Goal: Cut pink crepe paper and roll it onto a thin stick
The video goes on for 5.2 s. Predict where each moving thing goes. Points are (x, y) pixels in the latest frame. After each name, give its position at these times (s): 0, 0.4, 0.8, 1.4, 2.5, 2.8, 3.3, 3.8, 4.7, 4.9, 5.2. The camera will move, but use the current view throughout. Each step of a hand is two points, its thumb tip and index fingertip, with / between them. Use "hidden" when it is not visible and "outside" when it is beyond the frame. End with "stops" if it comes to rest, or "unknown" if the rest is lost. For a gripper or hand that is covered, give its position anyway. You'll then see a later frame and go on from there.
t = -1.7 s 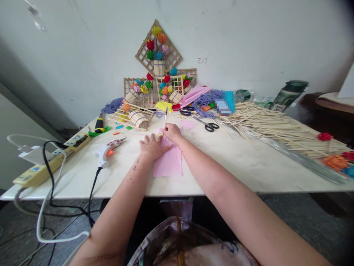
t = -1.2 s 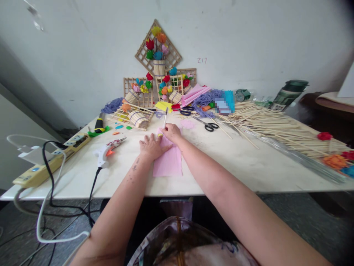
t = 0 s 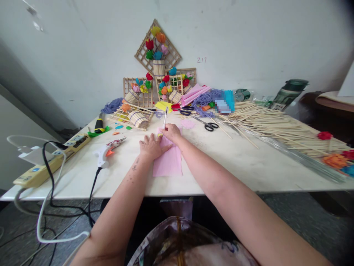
left hand: (172, 145)/(161, 135) (171, 144)/(161, 135) (170, 144)/(161, 135) (163, 139)/(159, 137) (164, 140)/(158, 137) unknown

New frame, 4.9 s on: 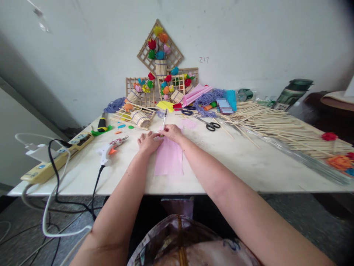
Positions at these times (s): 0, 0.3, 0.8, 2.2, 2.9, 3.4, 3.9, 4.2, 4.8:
white pen: (165, 121) (166, 121) (165, 122) (171, 118) (173, 116) (184, 109) (189, 114) (190, 120) (189, 126)
small yellow petal template: hidden hidden hidden (162, 135) (160, 137) (161, 137) (160, 135) (159, 136) (172, 131)
left hand: (163, 139)/(159, 135) (163, 139)/(159, 135) (163, 139)/(159, 135) (162, 138)/(157, 133) (162, 138)/(158, 137) (161, 136)/(160, 137) (161, 136)/(157, 137) (159, 135)/(155, 136) (174, 131)/(169, 133)
right hand: (160, 132)/(162, 133) (159, 131)/(161, 132) (158, 132)/(161, 134) (162, 126)/(163, 128) (164, 123)/(164, 127) (172, 110)/(171, 115) (179, 118)/(178, 121) (180, 124)/(179, 124) (183, 127)/(179, 124)

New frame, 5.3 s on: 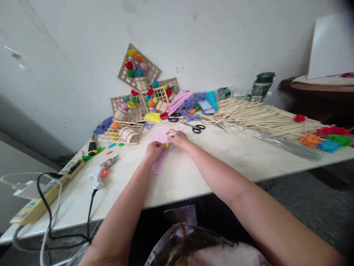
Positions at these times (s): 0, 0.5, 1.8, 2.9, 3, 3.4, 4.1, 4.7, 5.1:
pink crepe paper sheet: (161, 153) (163, 157) (166, 155) (162, 161) stops

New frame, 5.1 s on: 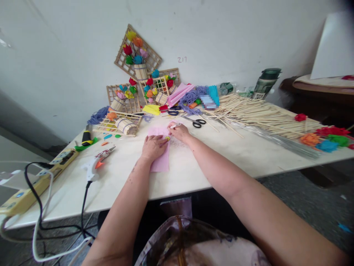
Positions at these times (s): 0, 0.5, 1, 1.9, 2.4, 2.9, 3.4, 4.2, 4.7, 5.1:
white pen: (174, 128) (174, 128) (174, 127) (175, 121) (172, 123) (168, 123) (170, 121) (166, 123) stops
left hand: (166, 143)/(168, 140) (167, 143)/(169, 139) (167, 143)/(169, 139) (171, 144)/(170, 140) (176, 149)/(168, 139) stops
right hand: (169, 129)/(167, 130) (168, 129)/(167, 130) (168, 129)/(167, 130) (167, 125)/(169, 131) (164, 131)/(166, 133) (162, 134)/(166, 135) (163, 130)/(167, 132) (161, 134)/(166, 135) stops

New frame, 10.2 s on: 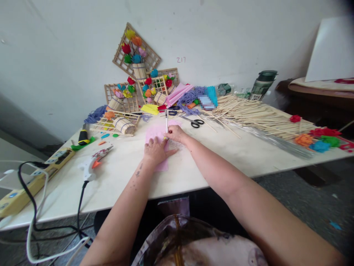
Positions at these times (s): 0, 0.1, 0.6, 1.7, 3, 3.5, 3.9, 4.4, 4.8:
left hand: (177, 150)/(166, 139) (177, 150)/(166, 139) (176, 150)/(166, 138) (169, 144)/(164, 140) unknown

